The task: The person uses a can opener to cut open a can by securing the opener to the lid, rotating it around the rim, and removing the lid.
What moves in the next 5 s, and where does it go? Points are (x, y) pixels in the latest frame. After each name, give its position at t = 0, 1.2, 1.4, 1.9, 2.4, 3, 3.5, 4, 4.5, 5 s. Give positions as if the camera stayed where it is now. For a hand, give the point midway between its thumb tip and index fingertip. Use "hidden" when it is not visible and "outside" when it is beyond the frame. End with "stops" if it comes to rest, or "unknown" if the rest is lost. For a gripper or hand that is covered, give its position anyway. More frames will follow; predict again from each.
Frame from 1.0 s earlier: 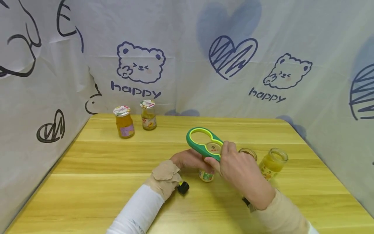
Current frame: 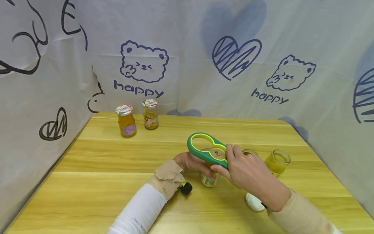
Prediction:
green and yellow jar opener: (217, 154) (219, 161) (219, 161) (220, 163) (222, 163) (230, 154) (239, 143) (245, 134) (238, 124) (237, 125)
orange-filled jar with green label: (210, 175) (211, 181) (212, 181) (213, 182) (214, 183) (216, 174) (219, 168) (220, 167) stops
gold lid with white underside: (217, 154) (218, 160) (219, 161) (220, 162) (221, 161) (229, 153) (236, 143) (243, 130) (237, 120) (236, 121)
left hand: (219, 169) (220, 175) (220, 176) (220, 174) (222, 174) (222, 174) (224, 172) (229, 169) (232, 167) (232, 167)
right hand: (220, 160) (219, 160) (220, 160) (220, 160) (221, 160) (230, 153) (239, 146) (244, 133) (235, 122) (233, 123)

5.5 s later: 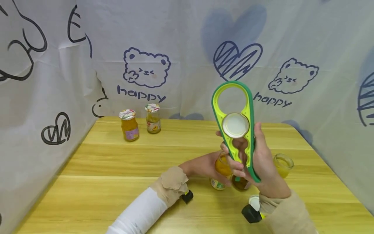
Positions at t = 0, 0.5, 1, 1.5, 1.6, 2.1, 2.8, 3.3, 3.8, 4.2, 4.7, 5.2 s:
green and yellow jar opener: (236, 130) (238, 130) (235, 132) (232, 134) (231, 134) (230, 134) (230, 135) (241, 128) (258, 123) (262, 123) (269, 121) (271, 121)
gold lid with white underside: (236, 125) (238, 124) (234, 126) (226, 129) (224, 130) (222, 132) (222, 133) (223, 136) (233, 158) (239, 175) (240, 193) (235, 204)
left hand: (232, 169) (214, 136) (207, 122) (223, 128) (223, 128) (222, 129) (220, 131) (226, 139) (233, 164) (237, 180) (239, 196) (232, 205)
right hand: (233, 127) (236, 126) (232, 128) (226, 130) (226, 132) (225, 139) (226, 141) (236, 129) (251, 125) (256, 124) (261, 123) (264, 121)

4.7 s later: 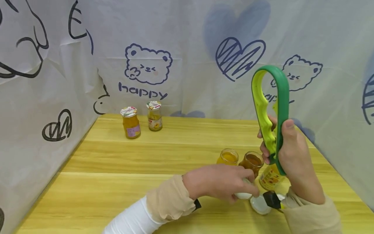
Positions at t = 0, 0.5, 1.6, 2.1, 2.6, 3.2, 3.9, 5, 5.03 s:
green and yellow jar opener: (273, 118) (275, 117) (274, 119) (270, 120) (269, 121) (266, 122) (264, 122) (259, 123) (259, 123)
gold lid with white underside: (244, 190) (238, 202) (233, 204) (233, 204) (232, 203) (230, 200) stops
left hand: (242, 194) (235, 203) (229, 204) (229, 204) (233, 204) (220, 169) (181, 114) (157, 110) (157, 110)
right hand: (266, 120) (268, 118) (267, 120) (264, 120) (262, 121) (260, 121) (258, 125) (255, 130) (255, 130)

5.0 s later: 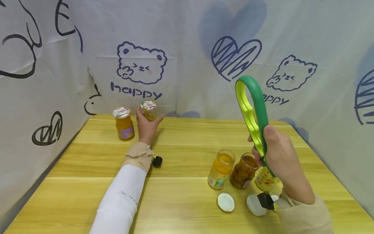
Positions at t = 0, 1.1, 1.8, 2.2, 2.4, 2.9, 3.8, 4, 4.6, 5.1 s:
green and yellow jar opener: (257, 125) (257, 124) (254, 124) (252, 126) (251, 125) (248, 126) (245, 125) (243, 126) (226, 137) (200, 156)
glass jar of yellow fruit: (150, 116) (156, 123) (168, 128) (172, 133) (175, 136) (182, 144) (193, 161) (192, 164) (192, 174) (191, 178)
white lid with colorful print: (148, 105) (154, 110) (167, 116) (171, 120) (173, 121) (180, 129) (193, 144) (191, 147) (193, 157) (191, 162)
left hand: (151, 110) (158, 114) (172, 122) (176, 125) (178, 128) (185, 135) (198, 151) (197, 154) (199, 165) (200, 167)
right hand: (252, 132) (254, 133) (252, 134) (250, 134) (249, 135) (247, 135) (244, 136) (242, 136) (223, 138) (201, 157)

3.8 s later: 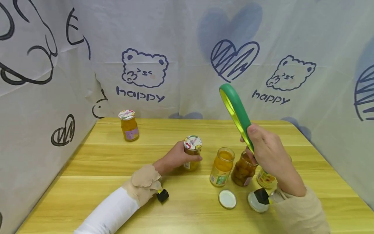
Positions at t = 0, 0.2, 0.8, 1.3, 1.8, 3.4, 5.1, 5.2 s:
green and yellow jar opener: (242, 124) (240, 124) (224, 135) (199, 154) (192, 160) (190, 161) stops
glass jar of yellow fruit: (192, 157) (191, 159) (192, 168) (191, 172) (187, 179) (184, 181) stops
white lid with colorful print: (193, 142) (191, 145) (193, 154) (192, 159) (193, 160) (189, 159) stops
left hand: (200, 150) (199, 153) (200, 163) (201, 165) (196, 169) (195, 167) stops
right hand: (241, 134) (239, 134) (222, 136) (200, 154) (192, 159) (189, 165) stops

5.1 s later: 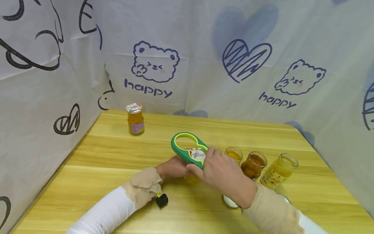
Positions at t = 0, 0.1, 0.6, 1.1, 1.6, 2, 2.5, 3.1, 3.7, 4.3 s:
green and yellow jar opener: (198, 155) (197, 157) (197, 160) (197, 162) (202, 152) (209, 149) (217, 143) (224, 133) (210, 141) (209, 142)
glass jar of yellow fruit: (192, 175) (192, 175) (191, 179) (191, 182) (196, 175) (203, 166) stops
white lid with colorful print: (197, 155) (196, 155) (196, 159) (197, 161) (201, 151) (206, 145) (214, 137) (222, 126) (205, 135) (203, 138)
left hand: (201, 161) (201, 163) (201, 168) (203, 171) (208, 167) (212, 162) (216, 157) (182, 114) (202, 131) (205, 136)
right hand: (199, 161) (199, 162) (198, 162) (200, 166) (202, 154) (206, 152) (216, 141) (221, 129) (206, 138) (206, 142)

